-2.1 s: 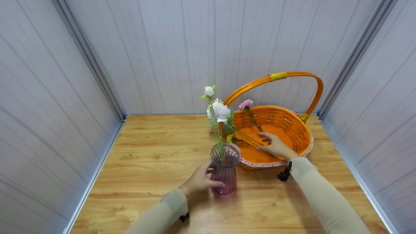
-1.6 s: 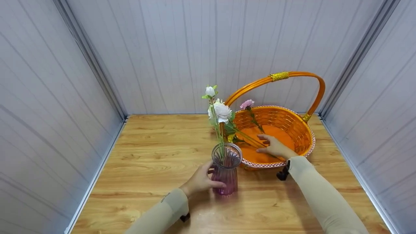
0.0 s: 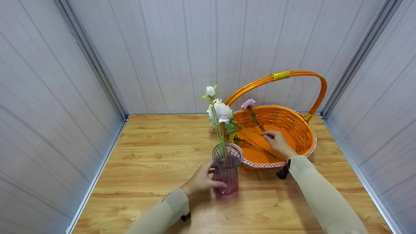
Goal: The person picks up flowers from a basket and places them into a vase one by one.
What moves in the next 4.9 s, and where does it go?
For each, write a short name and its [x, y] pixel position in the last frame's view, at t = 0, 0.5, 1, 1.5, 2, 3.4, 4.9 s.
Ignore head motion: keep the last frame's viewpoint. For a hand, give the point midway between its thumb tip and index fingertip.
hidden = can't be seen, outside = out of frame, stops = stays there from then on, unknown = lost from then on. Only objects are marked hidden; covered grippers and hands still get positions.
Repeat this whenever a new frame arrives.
green rose with leafy stem: [241, 127] [241, 123] [246, 113] [250, 109] [252, 105] [264, 97] [288, 115]
right hand: [260, 135] [259, 132] [264, 128] [268, 126] [270, 124] [270, 122] [268, 132]

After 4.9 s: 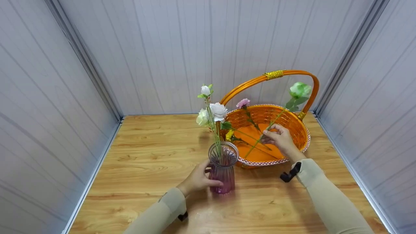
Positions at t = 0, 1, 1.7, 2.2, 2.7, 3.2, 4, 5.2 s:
green rose with leafy stem: [281, 113] [291, 113] [295, 107] [296, 102] [294, 99] [277, 101] [252, 110] [226, 123]
right hand: [263, 130] [267, 130] [268, 125] [267, 121] [262, 121] [250, 129] [237, 135] [221, 146]

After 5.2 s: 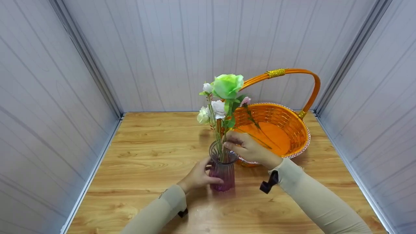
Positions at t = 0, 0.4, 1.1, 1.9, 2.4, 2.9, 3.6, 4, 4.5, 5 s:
green rose with leafy stem: [228, 121] [218, 125] [215, 136] stops
right hand: [223, 143] [221, 145] [224, 143] [238, 138] [245, 134] [250, 133] [252, 136] stops

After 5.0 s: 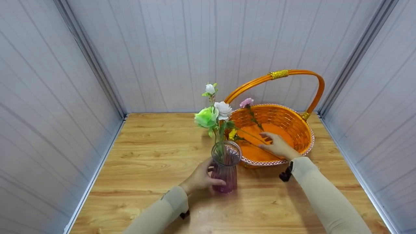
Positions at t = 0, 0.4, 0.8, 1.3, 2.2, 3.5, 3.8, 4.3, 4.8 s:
cream rose with leafy stem: [234, 127] [234, 127] [234, 127] [234, 127] [236, 127] [242, 118] [244, 116] [247, 111] [248, 107]
right hand: [257, 138] [255, 139] [255, 140] [255, 141] [254, 142] [262, 133] [263, 131] [266, 128] [266, 126]

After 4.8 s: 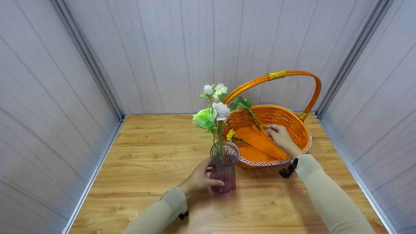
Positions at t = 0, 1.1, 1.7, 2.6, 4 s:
cream rose with leafy stem: [246, 108] [257, 101] [264, 105] [280, 115] [291, 102]
right hand: [264, 127] [261, 126] [259, 132] [257, 136] [260, 128]

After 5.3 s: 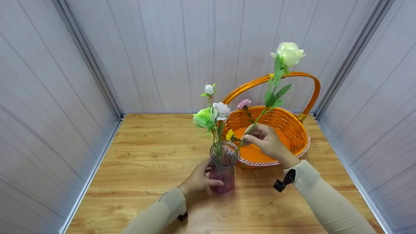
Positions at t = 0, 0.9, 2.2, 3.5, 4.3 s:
cream rose with leafy stem: [267, 105] [247, 109] [230, 132] stops
right hand: [243, 135] [234, 133] [233, 141] [250, 141] [251, 145]

